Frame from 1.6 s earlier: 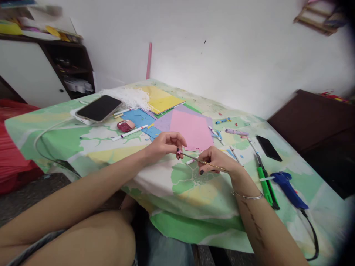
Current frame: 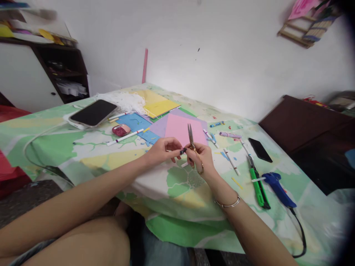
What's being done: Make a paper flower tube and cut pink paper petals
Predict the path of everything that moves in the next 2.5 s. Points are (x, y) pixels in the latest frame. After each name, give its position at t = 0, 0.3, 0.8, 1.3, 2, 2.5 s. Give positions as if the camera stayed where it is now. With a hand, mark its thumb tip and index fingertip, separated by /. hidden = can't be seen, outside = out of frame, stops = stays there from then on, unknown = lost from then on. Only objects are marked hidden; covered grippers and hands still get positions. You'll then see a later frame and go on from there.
gold-handled scissors: (193, 148) (194, 148) (187, 152) (185, 154) (187, 152) (195, 156)
left hand: (184, 153)/(183, 150) (185, 152)/(184, 153) (180, 146)/(179, 147) (178, 146)/(179, 146) (179, 146)/(180, 147) (178, 146)/(175, 147)
right hand: (185, 149)/(185, 151) (185, 149)/(184, 151) (181, 153)/(187, 158) (179, 154)/(187, 160) (179, 152)/(188, 159) (186, 161)/(196, 163)

